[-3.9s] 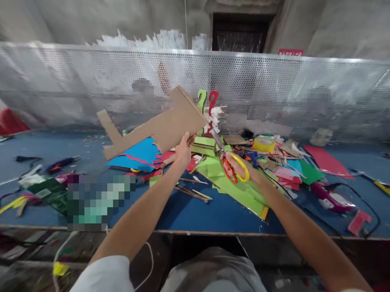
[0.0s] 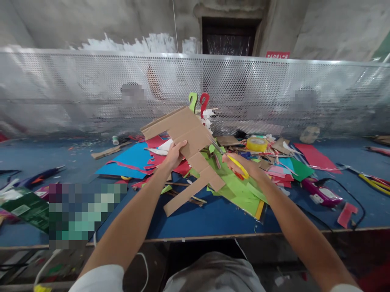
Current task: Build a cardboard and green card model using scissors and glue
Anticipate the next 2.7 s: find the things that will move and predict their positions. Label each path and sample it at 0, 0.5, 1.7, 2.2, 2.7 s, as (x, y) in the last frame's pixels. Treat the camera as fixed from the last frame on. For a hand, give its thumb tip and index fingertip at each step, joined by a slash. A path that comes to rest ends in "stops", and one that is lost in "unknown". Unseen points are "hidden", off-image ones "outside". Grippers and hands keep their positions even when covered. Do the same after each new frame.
right hand: (219, 155)/(230, 164) (217, 157)/(227, 167) (217, 155)/(222, 167) stops

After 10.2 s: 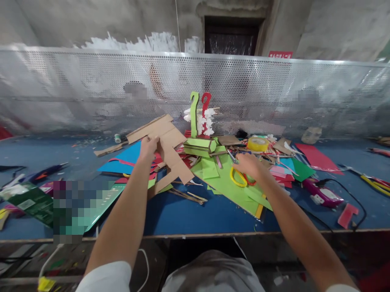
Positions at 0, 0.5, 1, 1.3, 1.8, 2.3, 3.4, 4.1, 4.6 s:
large notched brown cardboard sheet: (165, 148) (165, 152) (165, 156) (164, 153) stops
narrow brown cardboard strip: hidden hidden hidden (222, 151) (217, 151) (217, 152) (214, 151) (214, 152) (208, 148)
right hand: (233, 165)/(236, 162) (223, 160)/(216, 157) (222, 150)/(217, 148) (228, 141)/(229, 141) (224, 147)/(228, 146) (222, 151)/(227, 150) (222, 149)/(226, 153) (222, 155)/(219, 151) (223, 153)/(221, 150)

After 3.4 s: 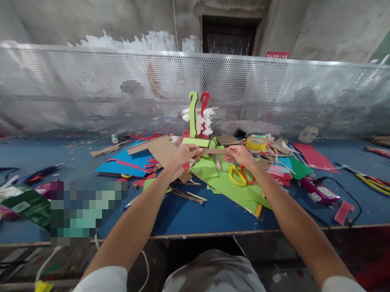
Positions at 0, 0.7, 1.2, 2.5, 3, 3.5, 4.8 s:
narrow brown cardboard strip: (213, 151) (214, 151) (208, 147) (205, 149) (208, 151) (208, 153) (211, 151)
green card model with hook-shaped neck: (196, 140) (196, 140) (196, 140) (201, 145) (204, 145) (209, 148) (208, 146)
left hand: (205, 149)/(201, 154) (207, 154)/(208, 150) (190, 142)/(189, 138) (197, 158)/(194, 142) (200, 158)/(196, 142) (204, 161)/(201, 140) (204, 159)/(200, 143)

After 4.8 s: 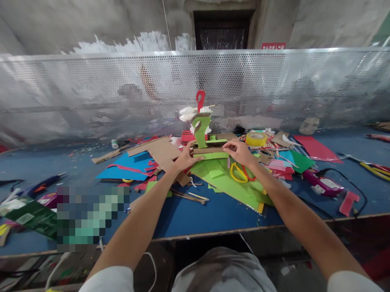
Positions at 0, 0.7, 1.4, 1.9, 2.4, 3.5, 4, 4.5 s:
scissors with yellow and red handles: (239, 169) (239, 169) (239, 169) (237, 167) (231, 151) (219, 160) stops
narrow brown cardboard strip: (210, 150) (212, 141) (202, 144) (196, 143) (193, 140) (190, 133) stops
green card model with hook-shaped neck: (206, 145) (201, 143) (196, 140) stops
right hand: (224, 149)/(223, 149) (225, 147)/(224, 144) (216, 158)/(216, 154) (236, 171)/(240, 164) (229, 158)/(230, 151) (213, 160)/(214, 165) unknown

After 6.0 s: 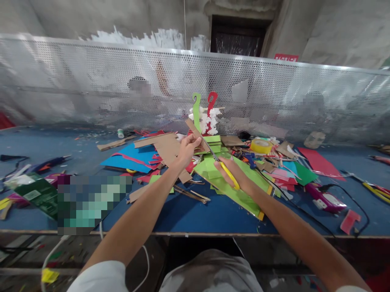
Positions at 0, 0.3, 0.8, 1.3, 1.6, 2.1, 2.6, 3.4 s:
narrow brown cardboard strip: (197, 135) (199, 137) (200, 138) (202, 139) (201, 139) (202, 139) (202, 140) (203, 143)

